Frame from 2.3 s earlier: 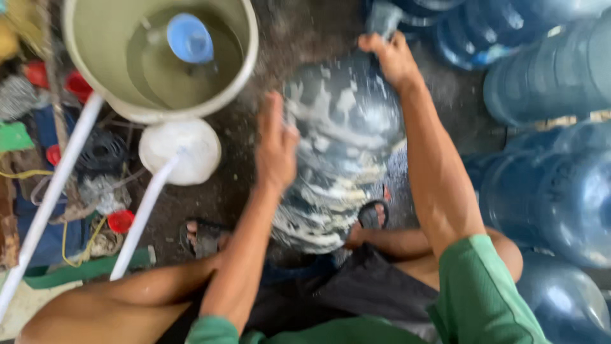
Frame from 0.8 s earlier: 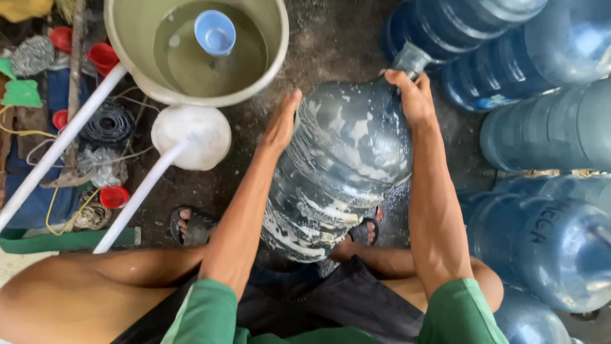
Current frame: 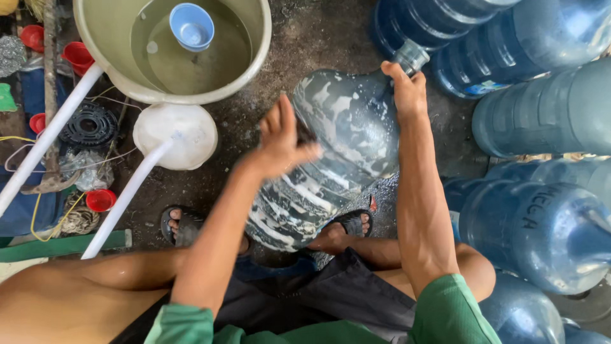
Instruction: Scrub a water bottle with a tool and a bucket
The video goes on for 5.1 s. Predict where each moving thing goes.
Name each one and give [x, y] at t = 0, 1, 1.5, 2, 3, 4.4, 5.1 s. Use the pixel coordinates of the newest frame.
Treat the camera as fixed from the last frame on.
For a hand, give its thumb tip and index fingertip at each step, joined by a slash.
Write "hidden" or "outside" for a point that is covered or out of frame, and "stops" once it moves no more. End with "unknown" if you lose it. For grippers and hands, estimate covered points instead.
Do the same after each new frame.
soapy large water bottle: [327, 156] [310, 155] [305, 149] [311, 155] [315, 150] [326, 165] [325, 140]
dark scrubbing sponge: [303, 132] [326, 155] [329, 155] [291, 139] [290, 140] [283, 134] [328, 178]
left hand: [323, 153]/[284, 94] [346, 163]/[317, 115] [349, 166]/[333, 124] [317, 159]/[292, 116] [324, 176]/[297, 132] [304, 157]/[289, 121] [345, 210]/[346, 175]
right hand: [386, 65]/[399, 72] [373, 62]/[391, 78] [383, 72]/[397, 89] [382, 73]/[398, 90] [391, 82]/[411, 100] [403, 85]/[415, 99] [403, 67]/[421, 81]

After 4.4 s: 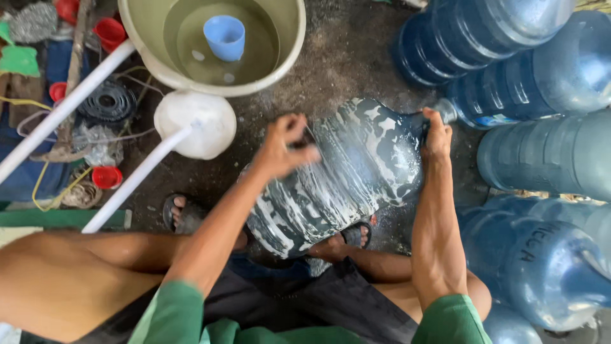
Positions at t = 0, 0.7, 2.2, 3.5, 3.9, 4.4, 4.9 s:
soapy large water bottle: [336, 175] [339, 151] [335, 172] [343, 170] [342, 172] [347, 168] [338, 161]
dark scrubbing sponge: [304, 139] [344, 188] [340, 161] [283, 139] [278, 137] [290, 177] [303, 170]
left hand: [322, 164]/[311, 128] [355, 221]/[364, 187] [350, 187]/[347, 140] [307, 173]/[289, 131] [298, 164]/[289, 131] [302, 208]/[299, 165] [314, 195]/[318, 158]
right hand: [423, 108]/[431, 122] [427, 91]/[440, 106] [428, 111]/[430, 104] [442, 122]/[440, 118] [438, 121]/[439, 118] [440, 127]/[441, 124] [434, 128]/[444, 134]

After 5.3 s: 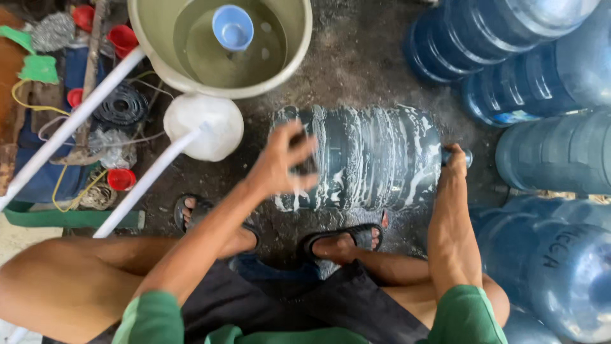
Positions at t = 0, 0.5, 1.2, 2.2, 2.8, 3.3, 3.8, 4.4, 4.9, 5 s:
soapy large water bottle: [357, 158] [354, 157] [318, 98] [380, 76] [381, 91] [376, 91] [379, 95] [402, 92] [383, 106] [380, 109]
dark scrubbing sponge: [302, 153] [276, 124] [427, 87] [468, 21] [430, 126] [449, 144] [411, 10] outside [432, 7] [426, 39]
left hand: [318, 187]/[322, 150] [287, 133]/[268, 110] [457, 133]/[441, 48] [498, 60]/outside [432, 154]/[454, 101] [464, 136]/[483, 87] [428, 50]/outside [443, 68]/[453, 17] [428, 98]/[453, 37] [426, 96]/[455, 32]
right hand: [444, 142]/[449, 150] [444, 144]/[445, 149] [436, 118]/[430, 119] [465, 69]/[458, 21] [448, 59]/[461, 18] [459, 69]/[475, 33] [489, 70]/[496, 54] [455, 132]/[492, 111] [452, 141]/[485, 114] [450, 139]/[482, 109]

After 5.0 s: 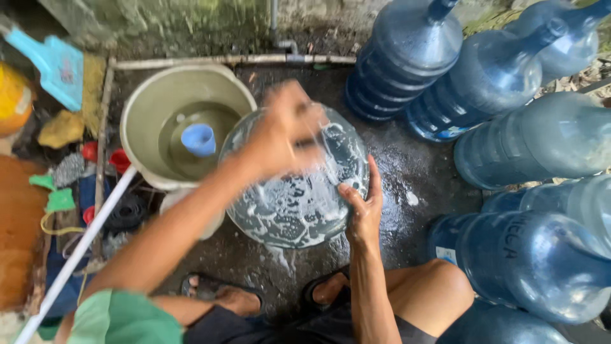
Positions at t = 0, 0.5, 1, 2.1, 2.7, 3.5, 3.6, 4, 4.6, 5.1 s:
soapy large water bottle: [296, 176] [290, 181] [300, 180] [323, 161] [337, 143] [312, 159] [307, 160] [301, 157] [308, 157] [297, 155]
dark scrubbing sponge: [304, 129] [322, 105] [321, 123] [294, 171] [290, 179] [283, 147] [275, 136] [256, 118] [258, 150] [237, 110]
left hand: [318, 162]/[320, 120] [346, 140]/[347, 108] [337, 157]/[339, 125] [309, 197]/[309, 155] [308, 204]/[301, 169] [298, 184]/[297, 142] [295, 168]/[294, 129] [276, 140]/[272, 109] [285, 171]/[269, 138] [258, 114]/[243, 100]
right hand: [343, 185]/[371, 155] [339, 195]/[362, 156] [349, 188]/[370, 156] [379, 158]/[392, 134] [393, 144]/[407, 123] [316, 165]/[322, 127] [299, 139]/[310, 94] [304, 133]/[315, 86] [304, 127]/[322, 84] [274, 128]/[280, 91]

